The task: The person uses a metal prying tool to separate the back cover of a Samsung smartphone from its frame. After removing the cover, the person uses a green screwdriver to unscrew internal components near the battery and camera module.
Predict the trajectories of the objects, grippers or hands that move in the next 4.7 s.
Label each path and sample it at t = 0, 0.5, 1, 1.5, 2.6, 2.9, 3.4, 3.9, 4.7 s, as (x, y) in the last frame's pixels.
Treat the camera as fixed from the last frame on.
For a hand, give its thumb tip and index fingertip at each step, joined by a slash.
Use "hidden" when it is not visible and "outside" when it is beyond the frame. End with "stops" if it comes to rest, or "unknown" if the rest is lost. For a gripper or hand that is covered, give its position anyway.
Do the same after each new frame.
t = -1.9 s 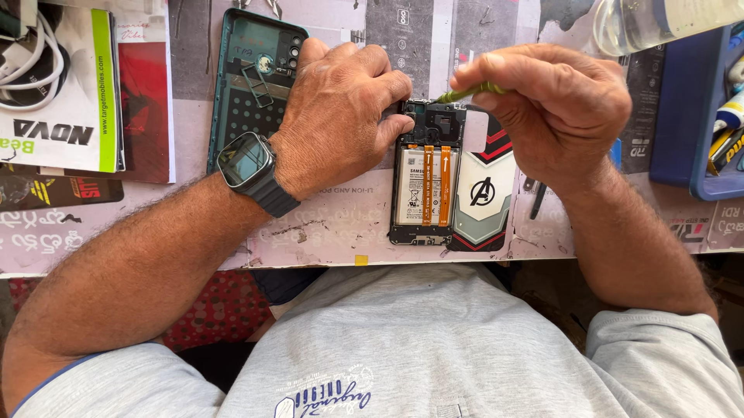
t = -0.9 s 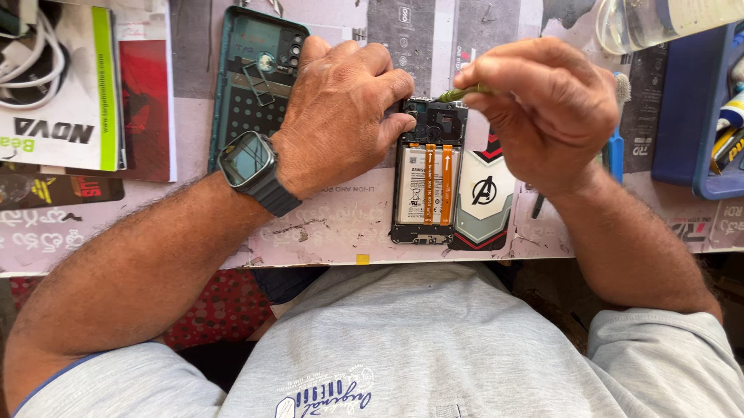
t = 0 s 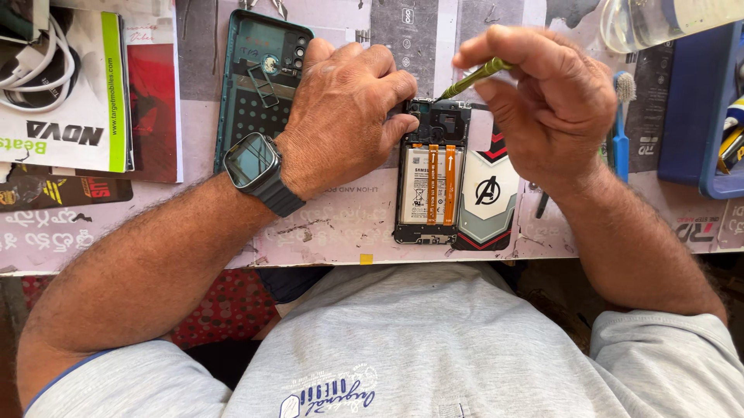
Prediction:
green precision screwdriver: (474, 78) (494, 74) (479, 83) (537, 46) (532, 75) (533, 77) (531, 75) (524, 86) (498, 95)
left hand: (414, 126)/(408, 99) (412, 127)/(404, 101) (414, 127)/(404, 109) (258, 96)/(267, 97) (420, 112)/(425, 92) stops
right hand: (473, 94)/(489, 51) (502, 70)/(538, 24) (490, 81)/(540, 27) (547, 46)/outside (533, 71)/(601, 43) (533, 73)/(598, 46) (531, 73)/(595, 47) (526, 88)/(574, 57) (510, 96)/(538, 81)

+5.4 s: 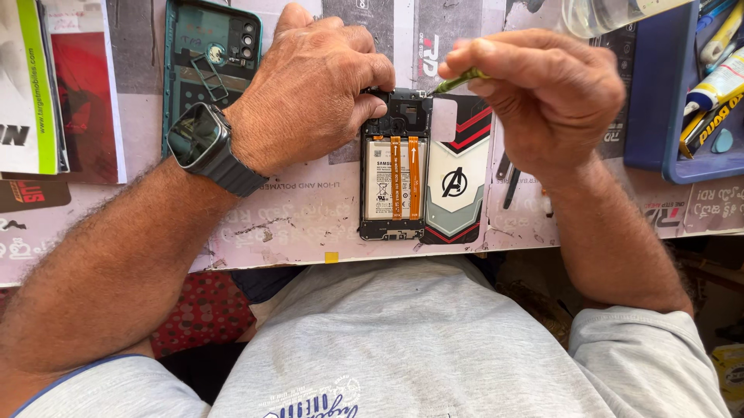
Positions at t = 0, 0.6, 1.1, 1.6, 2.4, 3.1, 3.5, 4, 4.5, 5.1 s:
left hand: (383, 105)/(390, 86) (381, 107)/(387, 90) (381, 106)/(386, 89) (380, 109)/(384, 94) stops
right hand: (480, 80)/(481, 55) (468, 83)/(482, 50) (466, 86)/(477, 59) (470, 94)/(484, 69) (469, 88)/(484, 61) (470, 87)/(481, 63) (469, 98)/(476, 71) (471, 93)/(478, 66) (475, 86)/(487, 57) (473, 82)/(488, 46)

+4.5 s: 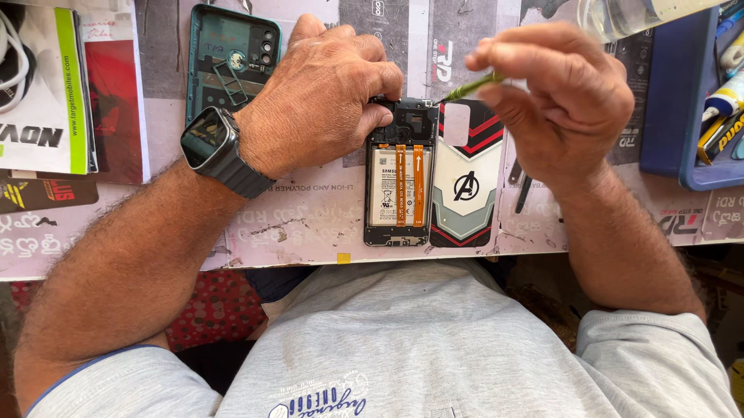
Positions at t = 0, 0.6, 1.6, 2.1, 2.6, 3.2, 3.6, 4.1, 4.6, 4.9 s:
green precision screwdriver: (474, 86) (471, 85) (470, 89) (477, 93) (475, 92) (484, 81) (492, 64) (502, 65) (459, 111) (394, 173)
left hand: (386, 114)/(391, 102) (388, 113)/(391, 101) (385, 111)/(392, 99) (387, 113)/(391, 100) (386, 114)/(390, 99) (391, 107)/(394, 92) (412, 101)/(413, 80) (408, 83)/(426, 67) (419, 79)/(427, 64) (417, 85)/(422, 66)
right hand: (485, 91)/(497, 62) (483, 87)/(497, 51) (483, 91)/(496, 66) (475, 104)/(485, 72) (477, 96)/(490, 69) (495, 81)/(513, 42) (486, 64)/(517, 22) (494, 57)/(522, 30) (456, 118)/(454, 94) (408, 178)/(373, 161)

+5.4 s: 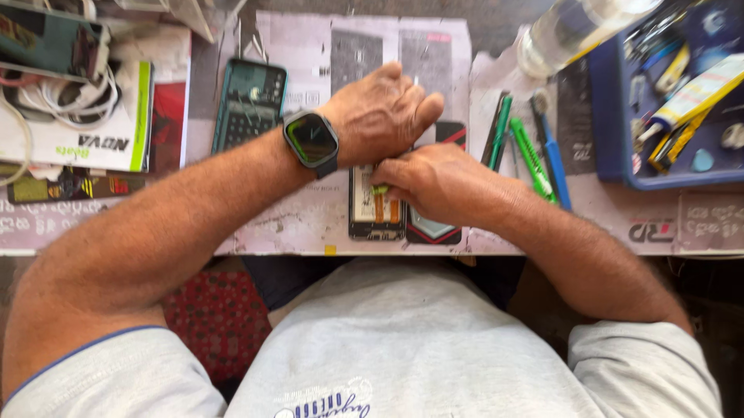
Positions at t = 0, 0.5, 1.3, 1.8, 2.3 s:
green precision screwdriver: (380, 188) (379, 186) (366, 165) (437, 85) (438, 109)
left hand: (416, 122)/(420, 106) (407, 110)/(424, 88) (216, 100)/(208, 87) (233, 110)/(229, 104) (390, 140)/(386, 120)
right hand: (391, 196)/(379, 180) (395, 188)/(377, 179) (378, 166)/(370, 159) (435, 102)/(437, 78) (442, 107)/(476, 82)

